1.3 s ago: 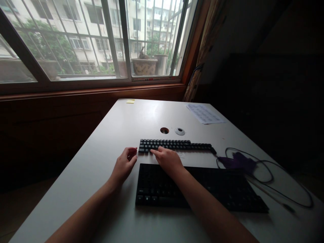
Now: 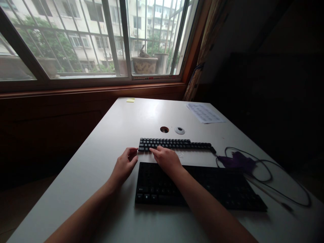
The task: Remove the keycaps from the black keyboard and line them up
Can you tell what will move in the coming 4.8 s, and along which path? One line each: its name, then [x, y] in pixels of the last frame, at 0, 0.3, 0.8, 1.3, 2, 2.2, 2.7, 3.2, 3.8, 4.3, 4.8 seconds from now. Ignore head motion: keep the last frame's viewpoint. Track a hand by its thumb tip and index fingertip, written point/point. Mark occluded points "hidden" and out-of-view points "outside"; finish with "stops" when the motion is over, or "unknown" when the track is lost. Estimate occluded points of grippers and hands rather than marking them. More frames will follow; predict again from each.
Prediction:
right hand: [156, 155]/[150, 149] [155, 155]/[150, 149] [155, 155]/[150, 149] [155, 155]/[150, 149] [155, 155]/[150, 149] [155, 154]/[151, 147] [154, 156]/[150, 149] [154, 155]/[150, 149] [154, 156]/[150, 149] [154, 154]/[150, 147] [163, 142]/[157, 145]

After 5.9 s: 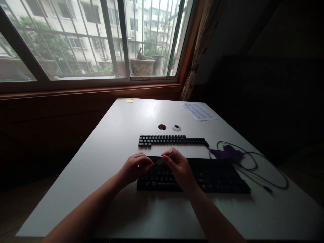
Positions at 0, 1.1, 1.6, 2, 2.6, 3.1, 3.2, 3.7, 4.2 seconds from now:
wire keycap puller: [159, 163] [165, 169] [167, 166] [166, 168] [168, 164] [170, 161] stops
left hand: [151, 164]/[152, 166] [152, 166]/[154, 168] [151, 168]/[153, 169] [152, 168]/[153, 170] [152, 168]/[154, 170] [153, 171]/[157, 163] [154, 173]/[158, 165] [153, 174]/[157, 170] [153, 170]/[157, 167]
right hand: [164, 156]/[164, 158] [164, 169]/[164, 171] [170, 159]/[168, 164] [168, 162]/[167, 167] [173, 156]/[169, 161] [179, 151]/[173, 155] [178, 152]/[172, 156] [175, 152]/[169, 157] [174, 152]/[169, 157]

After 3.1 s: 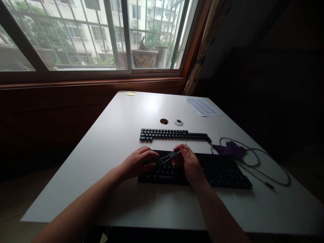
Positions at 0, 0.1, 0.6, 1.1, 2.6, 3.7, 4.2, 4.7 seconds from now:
wire keycap puller: [172, 155] [171, 155] [169, 156] [170, 155] [170, 152] [175, 148] stops
black keycap: [158, 163] [159, 163] [157, 165] [156, 162] [153, 152] [153, 150] [155, 153] [157, 156]
purple cloth: [231, 149] [231, 149] [231, 149] [231, 149] [231, 149] [225, 147] [223, 148] [172, 158]
left hand: [155, 165]/[158, 157] [156, 166]/[160, 158] [155, 167]/[159, 163] [155, 163]/[159, 160] [151, 155]/[152, 150] [153, 155]/[154, 149] [153, 155]/[155, 151] [156, 160]/[155, 154]
right hand: [182, 146]/[175, 150] [181, 146]/[174, 150] [178, 146]/[171, 151] [176, 146]/[171, 151] [175, 148]/[172, 150] [224, 150]/[225, 148] [228, 148]/[228, 150] [178, 160]/[177, 160]

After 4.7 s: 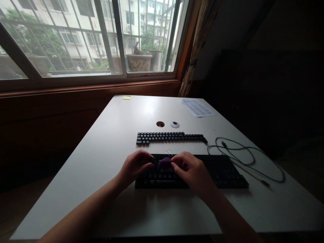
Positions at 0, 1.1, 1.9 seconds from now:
right hand: [174, 164]/[173, 163] [160, 162]/[159, 157] [161, 166]/[155, 162]

